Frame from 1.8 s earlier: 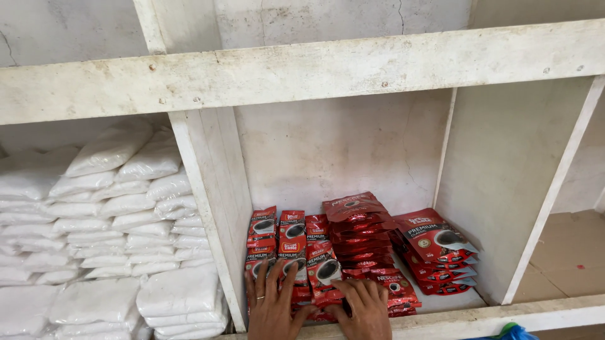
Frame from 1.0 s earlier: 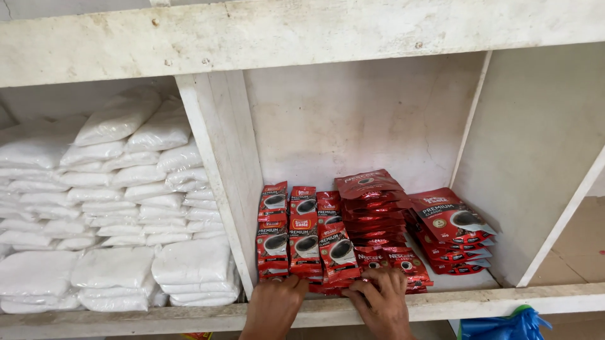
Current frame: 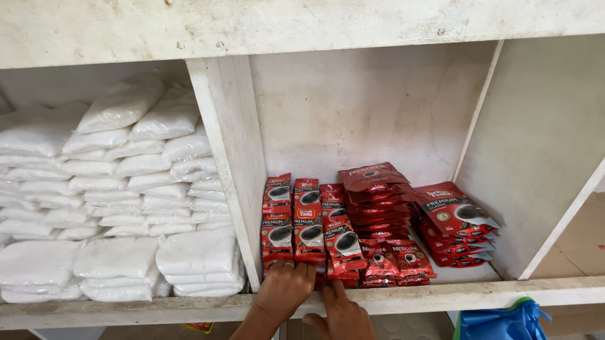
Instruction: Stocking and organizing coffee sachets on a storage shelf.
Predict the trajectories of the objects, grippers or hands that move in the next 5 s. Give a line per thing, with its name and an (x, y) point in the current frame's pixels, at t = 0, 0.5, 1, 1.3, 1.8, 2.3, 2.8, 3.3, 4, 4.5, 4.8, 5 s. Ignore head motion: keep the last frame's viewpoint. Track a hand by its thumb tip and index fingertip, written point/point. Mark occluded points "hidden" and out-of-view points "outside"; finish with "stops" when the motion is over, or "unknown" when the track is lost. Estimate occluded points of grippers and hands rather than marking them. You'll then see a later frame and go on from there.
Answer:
left hand: (300, 281)/(300, 280) (300, 282)/(301, 278) (299, 281)/(301, 277) (300, 281)/(300, 278) (295, 299)/(292, 297) (295, 293)/(292, 295) (300, 265)/(305, 245) (300, 251)/(303, 244) (302, 265)/(303, 260) (306, 243)/(315, 218) (322, 236)/(319, 219) (321, 241)/(317, 230)
right hand: (306, 318)/(323, 284) (316, 300)/(317, 286) (310, 307)/(316, 286) (315, 293)/(316, 282) (313, 299)/(313, 280) (324, 296)/(321, 286) (341, 290)/(342, 283) (322, 282)/(317, 267) (331, 292)/(322, 277) (339, 266)/(339, 248) (338, 260)/(340, 245) (341, 281)/(343, 247)

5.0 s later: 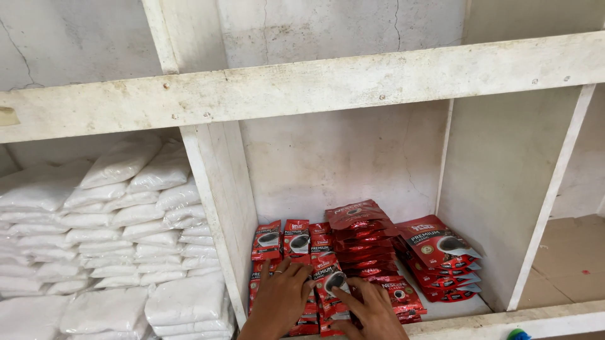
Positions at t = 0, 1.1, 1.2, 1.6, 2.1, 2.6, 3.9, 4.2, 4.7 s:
red-orange Great Taste coffee sachet: (301, 272) (296, 296) (294, 291) (293, 273) (294, 287) (298, 275) stops
red Great Taste coffee sachet: (330, 279) (330, 279) (330, 279) (330, 285) (330, 292) (329, 298) (332, 287) (327, 284) (341, 283)
left hand: (311, 282)/(308, 272) (281, 305)/(277, 277) (272, 303)/(268, 274) (262, 322)/(262, 295) (273, 321)/(271, 295) (302, 329)/(285, 289) (333, 322)/(305, 279) (334, 327)/(307, 286) (332, 318)/(302, 281)
right hand: (335, 323)/(334, 287) (300, 330)/(294, 298) (297, 320)/(294, 288) (295, 283)/(293, 262) (289, 307)/(290, 273) (339, 310)/(339, 280) (345, 325)/(347, 302) (340, 315)/(341, 294) (357, 296)/(359, 286)

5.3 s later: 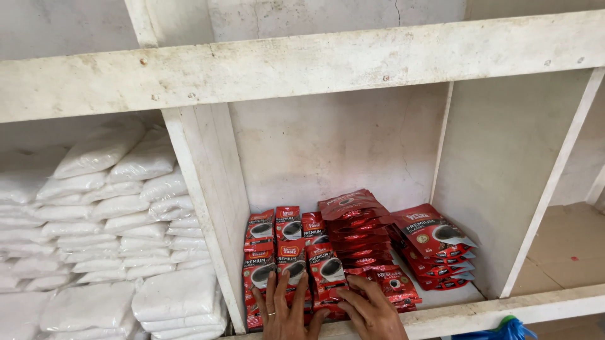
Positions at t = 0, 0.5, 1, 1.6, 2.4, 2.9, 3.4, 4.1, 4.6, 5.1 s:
red-orange Great Taste coffee sachet: (292, 264) (292, 264) (292, 264) (292, 264) (292, 264) (298, 268) (302, 271) (299, 276) (299, 286) (302, 300)
left hand: (326, 310)/(303, 275) (327, 308)/(304, 274) (300, 236)/(300, 222) (313, 213)/(311, 214) (275, 295)/(276, 275) (317, 263)/(298, 234) (315, 265)/(304, 246) (301, 308)/(293, 288) (315, 321)/(298, 276) (299, 276)/(295, 273)
right hand: (341, 304)/(339, 290) (339, 290)/(337, 277) (300, 318)/(298, 289) (294, 300)/(291, 284) (329, 307)/(335, 282) (327, 311)/(339, 274) (334, 318)/(335, 297) (351, 316)/(352, 295) (342, 309)/(344, 286) (339, 314)/(341, 289)

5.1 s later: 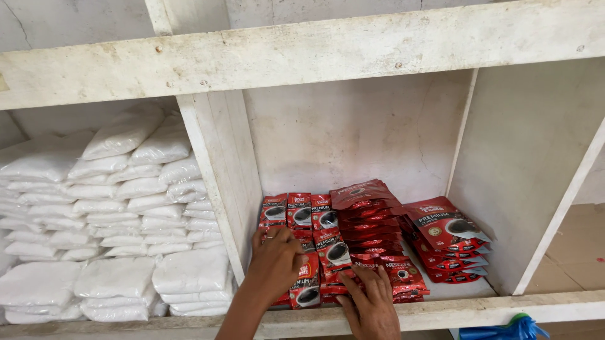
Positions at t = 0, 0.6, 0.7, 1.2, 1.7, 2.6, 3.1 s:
red-orange Great Taste coffee sachet: (304, 281) (319, 231) (331, 227) (354, 243) (358, 246) (327, 253) (330, 253)
left hand: (303, 259)/(299, 255) (299, 195)/(302, 202) (296, 195)/(307, 204) (306, 254)/(310, 241) (309, 265)/(310, 251) (301, 297)/(289, 268) (303, 299)/(298, 272)
right hand: (341, 297)/(344, 273) (338, 268)/(326, 249) (346, 256)/(341, 236) (373, 274)/(372, 248) (373, 276)/(373, 251) (318, 284)/(320, 251) (337, 283)/(338, 258)

